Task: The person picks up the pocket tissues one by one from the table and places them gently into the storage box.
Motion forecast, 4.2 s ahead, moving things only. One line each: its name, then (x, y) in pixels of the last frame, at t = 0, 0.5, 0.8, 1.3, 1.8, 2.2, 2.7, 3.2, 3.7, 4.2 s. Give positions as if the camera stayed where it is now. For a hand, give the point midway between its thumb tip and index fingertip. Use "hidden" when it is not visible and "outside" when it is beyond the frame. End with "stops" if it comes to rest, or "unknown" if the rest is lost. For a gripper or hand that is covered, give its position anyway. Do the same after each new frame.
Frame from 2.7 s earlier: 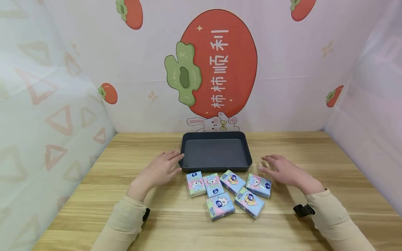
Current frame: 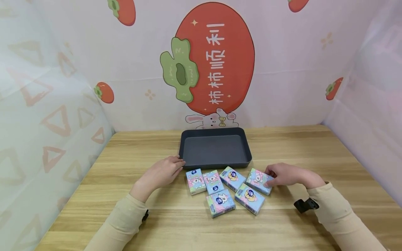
blue and pink pocket tissue pack with white cartoon character: (259, 181) (259, 180) (259, 180) (261, 178) (262, 173) (259, 165) (251, 157) (242, 150) (234, 146) (226, 143)
right hand: (263, 183) (261, 182) (261, 179) (263, 175) (264, 169) (261, 163) (254, 154) (245, 146) (236, 142) (227, 140)

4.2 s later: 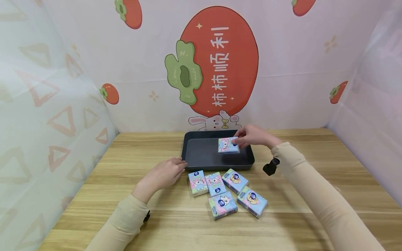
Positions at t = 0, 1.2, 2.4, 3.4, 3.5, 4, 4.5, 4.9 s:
blue and pink pocket tissue pack with white cartoon character: (229, 145) (215, 141) (205, 141) (200, 142) stops
right hand: (230, 142) (215, 139) (206, 138) (203, 137) stops

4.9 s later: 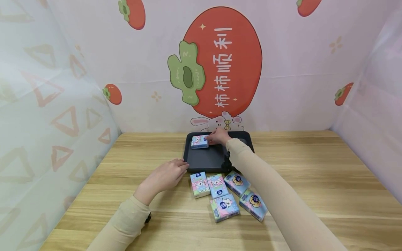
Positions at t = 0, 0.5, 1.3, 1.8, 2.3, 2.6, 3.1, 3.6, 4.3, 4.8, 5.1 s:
right hand: (204, 138) (204, 139) (203, 140) (202, 140) (202, 141) (203, 140) (208, 139) (212, 136) (217, 141) (220, 147) (224, 150)

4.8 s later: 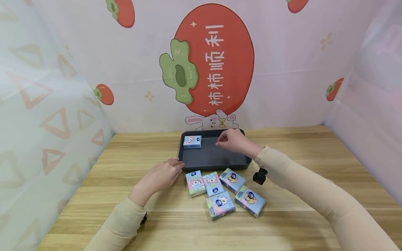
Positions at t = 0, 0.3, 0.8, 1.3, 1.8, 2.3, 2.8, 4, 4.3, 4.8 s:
right hand: (214, 145) (218, 148) (227, 159) (236, 170) (239, 181) (247, 191) (248, 200) stops

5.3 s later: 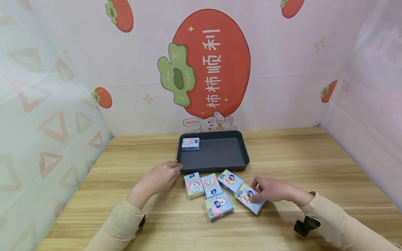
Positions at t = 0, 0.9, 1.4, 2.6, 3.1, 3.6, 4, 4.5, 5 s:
blue pocket tissue pack with yellow cartoon character: (250, 199) (253, 193) (254, 188) (250, 172) (246, 165) (239, 161) (235, 158) (231, 155) (225, 151)
right hand: (249, 196) (254, 191) (255, 185) (250, 168) (246, 162) (241, 156) (237, 153) (232, 151) (227, 147)

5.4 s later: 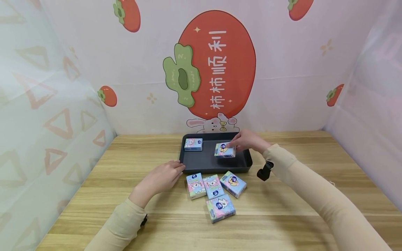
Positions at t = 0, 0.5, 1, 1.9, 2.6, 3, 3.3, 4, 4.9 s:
blue pocket tissue pack with yellow cartoon character: (225, 150) (222, 146) (219, 145) (214, 143) (212, 143) stops
right hand: (226, 146) (223, 143) (221, 140) (216, 139) stops

